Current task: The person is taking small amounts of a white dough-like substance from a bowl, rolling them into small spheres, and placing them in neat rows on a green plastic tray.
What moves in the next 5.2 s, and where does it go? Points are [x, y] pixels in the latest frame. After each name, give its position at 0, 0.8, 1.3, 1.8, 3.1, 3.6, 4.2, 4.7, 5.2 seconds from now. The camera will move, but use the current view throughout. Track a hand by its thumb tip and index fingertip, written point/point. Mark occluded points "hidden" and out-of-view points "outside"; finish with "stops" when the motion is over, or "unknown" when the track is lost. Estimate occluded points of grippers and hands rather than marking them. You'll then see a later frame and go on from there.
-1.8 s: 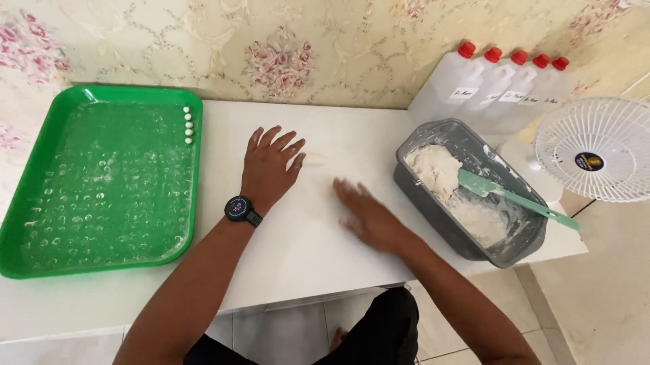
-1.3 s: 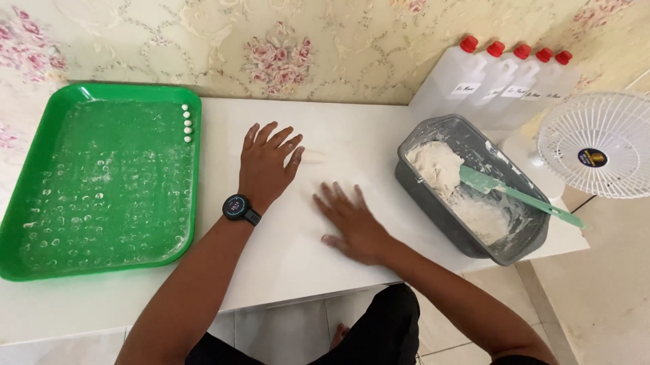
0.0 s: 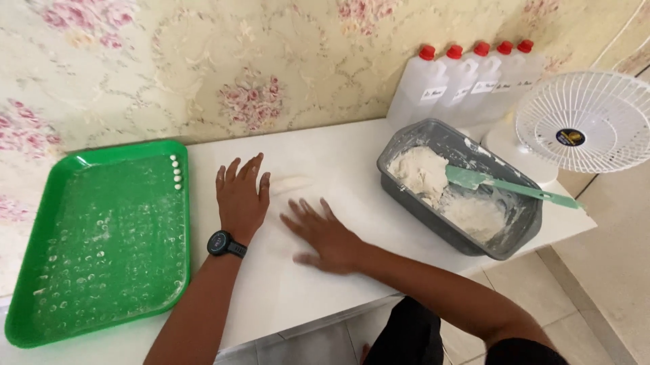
left hand: [267, 174]/[262, 156] [257, 174]/[256, 158] [259, 173]/[254, 160] [260, 174]/[256, 161] [253, 171]/[251, 158] [257, 172]/[255, 164] [259, 173]/[257, 167] [258, 174]/[258, 167] [237, 171]/[237, 150]
right hand: [295, 256]/[282, 216] [290, 259]/[272, 220] [291, 263]/[269, 227] [295, 260]/[272, 227] [331, 231]/[322, 219] [323, 228]/[316, 223] [327, 234]/[320, 229] [320, 225]/[313, 219] [284, 271]/[260, 245]

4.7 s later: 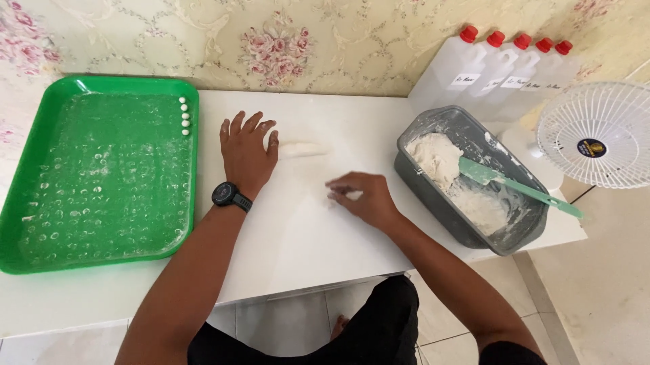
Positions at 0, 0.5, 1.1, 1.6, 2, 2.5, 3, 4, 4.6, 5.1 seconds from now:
small white dough ball: [330, 203] [330, 203] [330, 203] [330, 203] [330, 203] [330, 203] [330, 203] [330, 203] [316, 206] [289, 165]
left hand: [274, 132]/[274, 125] [254, 124]/[256, 102] [255, 124]/[259, 103] [255, 124]/[259, 104] [256, 123]/[262, 105] [255, 124]/[262, 106] [257, 124]/[262, 105] [259, 124]/[262, 106] [261, 126]/[263, 109] [281, 141]/[285, 126]
right hand: [332, 195]/[326, 187] [293, 235]/[271, 205] [308, 218]/[287, 186] [310, 213]/[291, 181] [311, 224]/[290, 191] [308, 221]/[288, 189] [304, 213]/[284, 183] [344, 185]/[338, 174] [321, 209]/[317, 201] [290, 171]/[288, 161]

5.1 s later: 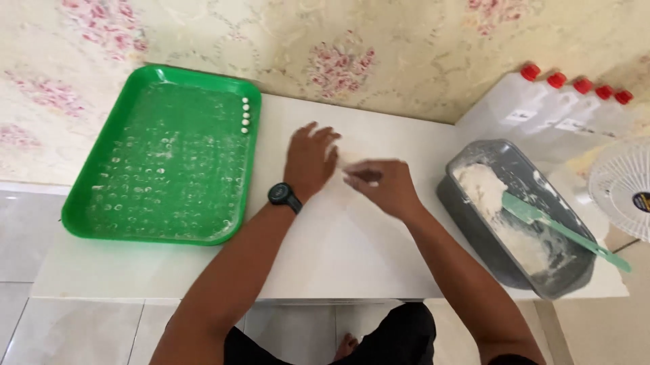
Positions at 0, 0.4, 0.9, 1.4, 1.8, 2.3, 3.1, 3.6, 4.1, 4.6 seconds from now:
small white dough ball: [344, 174] [240, 129] [243, 135] stops
left hand: [333, 150]/[339, 136] [345, 166]/[344, 154] [340, 160]/[337, 144] [342, 160]/[337, 141] [328, 143]/[336, 130] [296, 162]/[298, 151] [309, 175]/[312, 164] stops
right hand: [344, 180]/[344, 170] [247, 130]/[243, 124] [244, 134]/[240, 128] [248, 126]/[245, 122] [381, 138]/[380, 131] [382, 170]/[380, 163] [384, 167]/[380, 160] [386, 163]/[384, 158] [387, 163]/[385, 156] [380, 169]/[378, 163]

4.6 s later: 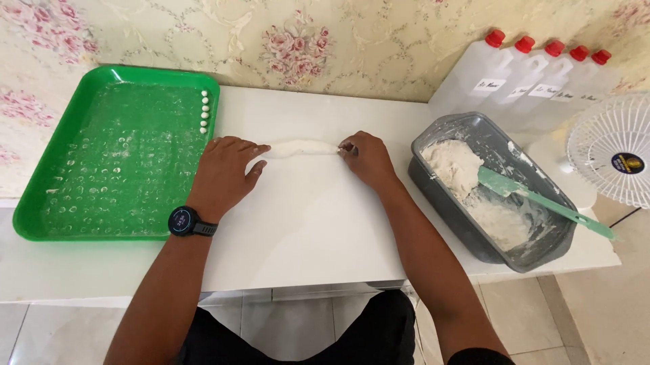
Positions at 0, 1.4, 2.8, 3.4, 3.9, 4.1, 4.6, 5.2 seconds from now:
small white dough ball: [340, 150] [313, 165] [329, 159] [306, 168] hidden hidden hidden hidden
left hand: [262, 163]/[265, 150] [305, 174]/[308, 165] [302, 169]/[309, 158] [301, 165]/[296, 151] [254, 137]/[256, 125] [247, 136]/[249, 122] [233, 135]/[236, 114] [239, 137]/[244, 116]
right hand: [344, 153]/[342, 147] [321, 166]/[316, 162] [332, 161]/[324, 157] [317, 173]/[308, 162] [341, 222]/[336, 215] [330, 212]/[329, 201] [290, 238]/[275, 204] [297, 257]/[277, 213]

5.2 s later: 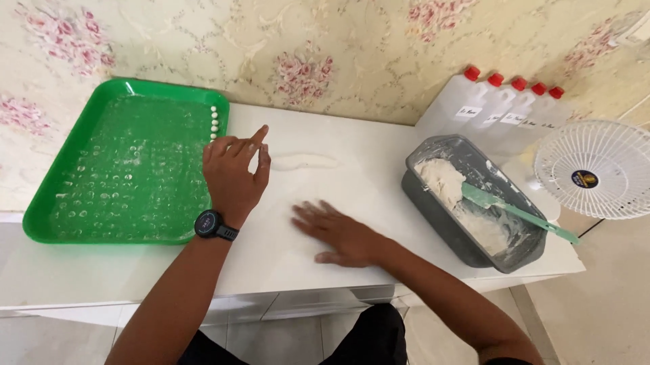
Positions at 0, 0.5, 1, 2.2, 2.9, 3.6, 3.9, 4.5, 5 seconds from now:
left hand: [261, 147]/[268, 129] [260, 148]/[269, 129] [259, 147]/[268, 129] [243, 150]/[231, 141] [237, 155]/[226, 147] stops
right hand: [310, 259]/[290, 219] [303, 254]/[282, 215] [297, 236]/[279, 201] [312, 213]/[302, 178] [305, 224]/[295, 188] [302, 232]/[289, 195] [333, 240]/[323, 202] [328, 248]/[316, 209] [305, 247]/[287, 211]

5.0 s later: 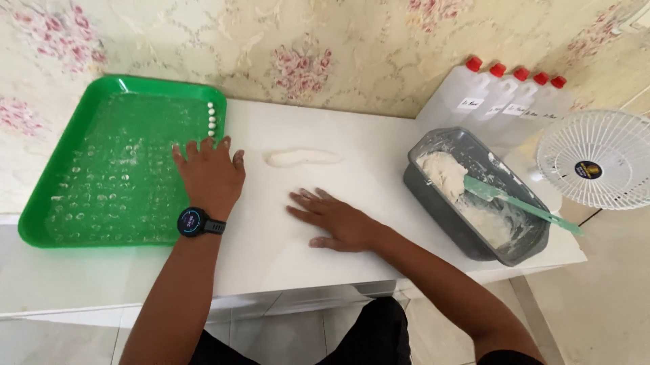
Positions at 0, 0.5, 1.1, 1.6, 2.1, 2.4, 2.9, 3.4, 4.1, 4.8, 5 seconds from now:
small white dough ball: hidden hidden hidden hidden [337, 205] [334, 208] [330, 206] [285, 178] [202, 144] stops
left hand: [239, 151]/[226, 141] [239, 152]/[226, 141] [242, 153]/[228, 142] [241, 152]/[228, 141] [242, 151]/[228, 140] [242, 151]/[229, 140] [100, 121]/[93, 96] [92, 144]/[74, 126] [98, 148]/[75, 129] stops
right hand: [306, 244]/[287, 208] [296, 238]/[277, 202] [295, 237]/[276, 203] [304, 206]/[287, 174] [348, 209]/[340, 197] [337, 210]/[331, 201] [335, 208]/[328, 203] [289, 182]/[287, 177] [207, 144]/[203, 138] [216, 136]/[210, 127] [262, 129]/[257, 122]

